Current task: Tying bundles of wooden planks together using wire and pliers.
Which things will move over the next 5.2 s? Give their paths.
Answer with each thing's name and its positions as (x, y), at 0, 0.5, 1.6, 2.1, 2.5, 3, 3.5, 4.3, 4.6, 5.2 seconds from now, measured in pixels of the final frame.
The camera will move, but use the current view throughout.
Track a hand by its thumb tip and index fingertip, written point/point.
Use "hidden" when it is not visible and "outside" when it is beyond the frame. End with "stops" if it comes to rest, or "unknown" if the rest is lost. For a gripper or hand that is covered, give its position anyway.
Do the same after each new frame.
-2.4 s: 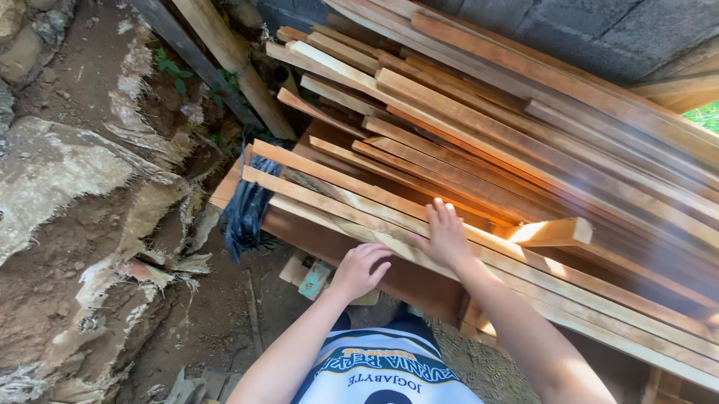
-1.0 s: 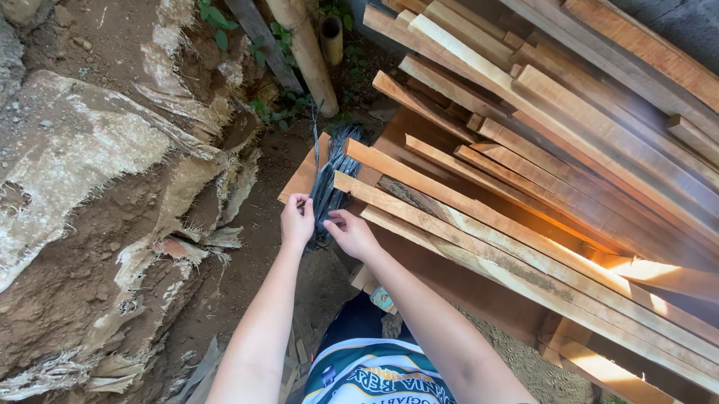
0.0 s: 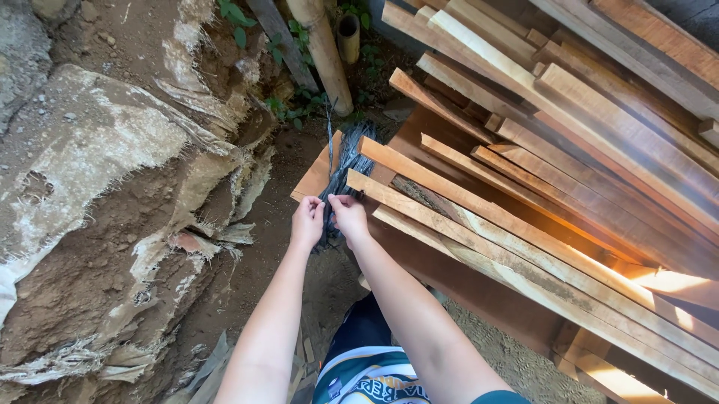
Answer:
black plastic tying strand: (326, 198) (327, 198) (420, 214) (535, 253) (594, 282) (609, 276) (610, 310) (548, 298) (562, 296) (625, 333)
left hand: (322, 205)/(321, 203) (329, 206)/(323, 204) (348, 221)/(345, 218) (516, 230)/(528, 237) (577, 246)/(581, 247) (542, 270)/(551, 272) (497, 296)/(506, 290) (492, 290)/(497, 285) (492, 295)/(496, 289) (542, 337)/(540, 348)
right hand: (329, 196)/(332, 201) (335, 201)/(342, 200) (415, 219)/(407, 218) (551, 266)/(539, 266) (610, 296)/(598, 273) (581, 240)/(578, 236) (571, 240)/(547, 237) (574, 244)/(550, 240) (583, 252)/(562, 245) (637, 314)/(631, 300)

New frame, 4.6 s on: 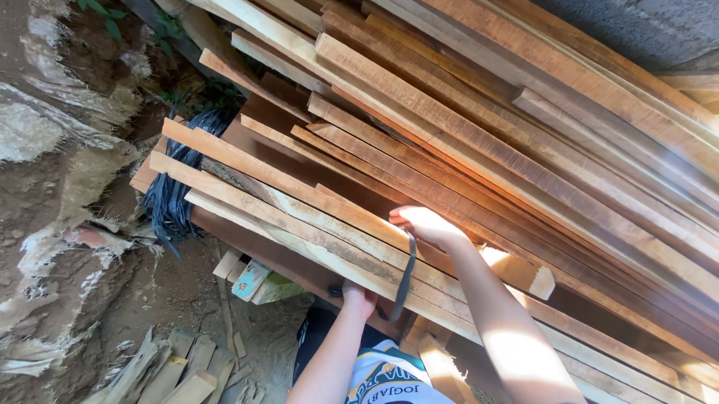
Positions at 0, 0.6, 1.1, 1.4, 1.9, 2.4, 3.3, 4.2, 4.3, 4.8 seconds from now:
black plastic tying strand: (408, 269) (441, 301) (461, 263) (417, 248) (416, 237) (428, 218) (445, 232) (430, 271) (435, 273) (432, 264)
left hand: (356, 273)/(363, 268) (369, 310)/(371, 321) (385, 310)/(377, 330) (427, 265)/(430, 260) (420, 252)/(424, 275) (404, 294)/(408, 316) (459, 289)/(455, 298) (465, 251)/(450, 247) (458, 250)/(445, 245) (430, 256)/(425, 255)
right hand: (405, 222)/(391, 216) (441, 279)/(435, 266) (464, 245)/(449, 272) (422, 221)/(412, 223) (428, 257)/(422, 245) (439, 235)/(429, 235) (441, 243)/(435, 246) (433, 267)/(428, 268) (438, 263)/(434, 265) (437, 246)/(435, 258)

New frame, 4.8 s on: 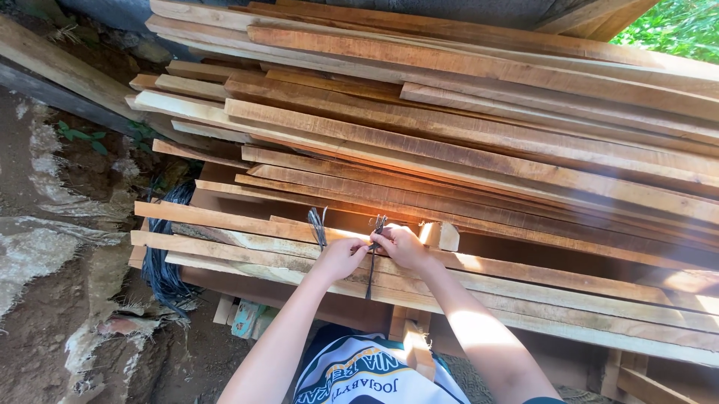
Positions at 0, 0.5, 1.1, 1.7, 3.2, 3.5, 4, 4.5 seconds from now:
left hand: (366, 249)/(366, 250) (365, 249)/(368, 246) (384, 262)/(384, 260) (371, 226)/(374, 235) (373, 244)/(372, 250) (375, 247)/(373, 249) (372, 241)/(369, 245) (380, 253)/(376, 274)
right hand: (370, 238)/(373, 249) (373, 245)/(375, 241) (367, 232)/(376, 237) (369, 232)/(371, 244) (380, 244)/(372, 240) (384, 245)/(378, 250) (377, 238)/(370, 231) (378, 229)/(376, 237)

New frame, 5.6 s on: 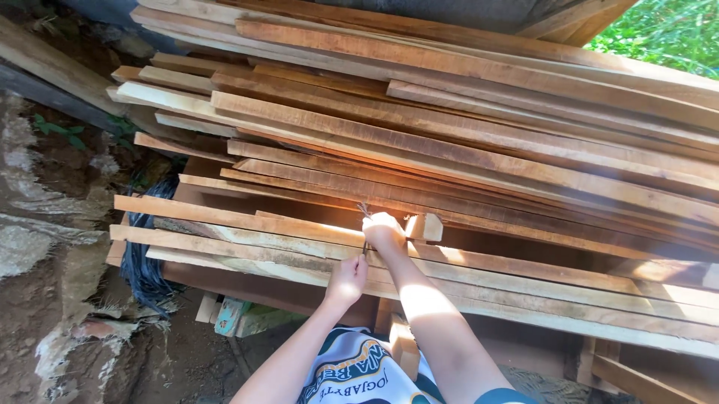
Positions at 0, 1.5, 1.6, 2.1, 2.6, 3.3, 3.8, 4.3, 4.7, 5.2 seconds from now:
black plastic tying strand: (365, 248) (362, 249) (362, 250) (360, 244) (365, 249) (364, 233) (364, 245) (363, 243) stops
left hand: (362, 259)/(360, 280) (361, 266)/(357, 288) (361, 266)/(359, 287) (364, 221)/(370, 235) (364, 261)/(360, 283) (363, 238)/(361, 245) (361, 242)/(363, 256) stops
right hand: (370, 220)/(375, 225) (364, 238)/(372, 249) (363, 235)/(371, 248) (368, 234)/(371, 231) (366, 228)/(367, 229) (361, 227)/(362, 220) (362, 224)/(372, 227) (364, 219)/(367, 226) (366, 230)/(373, 239) (363, 234)/(368, 240)

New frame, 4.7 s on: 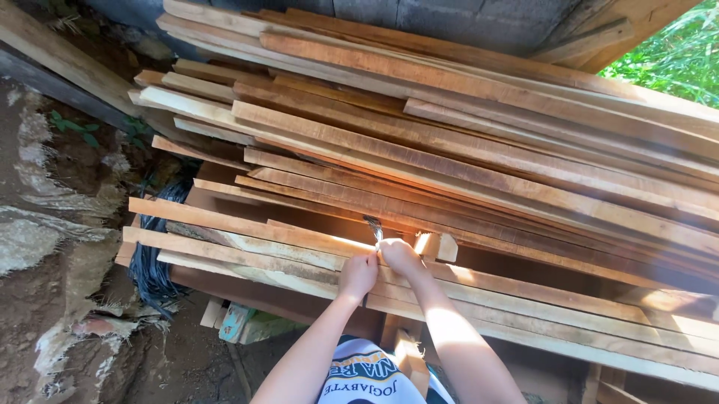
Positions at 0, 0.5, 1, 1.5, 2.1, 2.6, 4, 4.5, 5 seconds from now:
right hand: (376, 245)/(384, 254) (374, 250)/(378, 255) (377, 241)/(379, 241) (372, 236)/(372, 242) (373, 236)/(375, 238) (376, 250)/(380, 261) (372, 236)/(379, 236) (377, 219)/(377, 214) (375, 234)/(374, 232)

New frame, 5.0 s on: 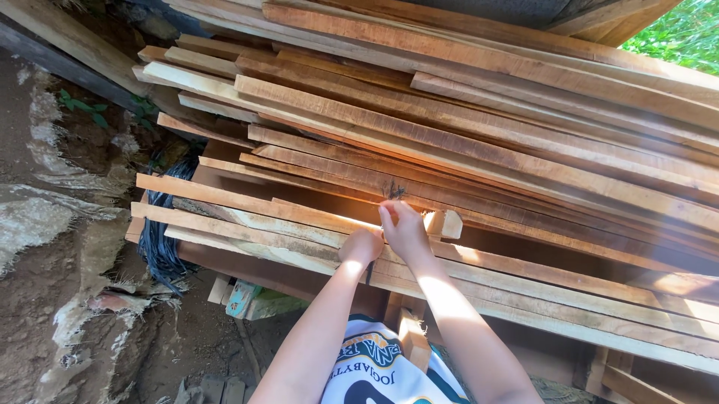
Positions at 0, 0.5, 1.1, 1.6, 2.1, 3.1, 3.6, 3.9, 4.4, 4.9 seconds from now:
left hand: (380, 232)/(370, 242) (376, 232)/(372, 242) (379, 231)/(372, 242) (377, 230)/(372, 244) (377, 234)/(373, 252) (358, 181)/(358, 187) (366, 222)/(367, 222) (365, 219)/(367, 218) (377, 221)/(373, 212) (355, 220)/(355, 223)
right hand: (380, 211)/(380, 209) (381, 227)/(382, 241) (387, 224)/(385, 229) (383, 221)/(384, 222) (378, 217)/(377, 217) (366, 218)/(366, 226) (366, 212)/(367, 223) (373, 213)/(371, 223) stops

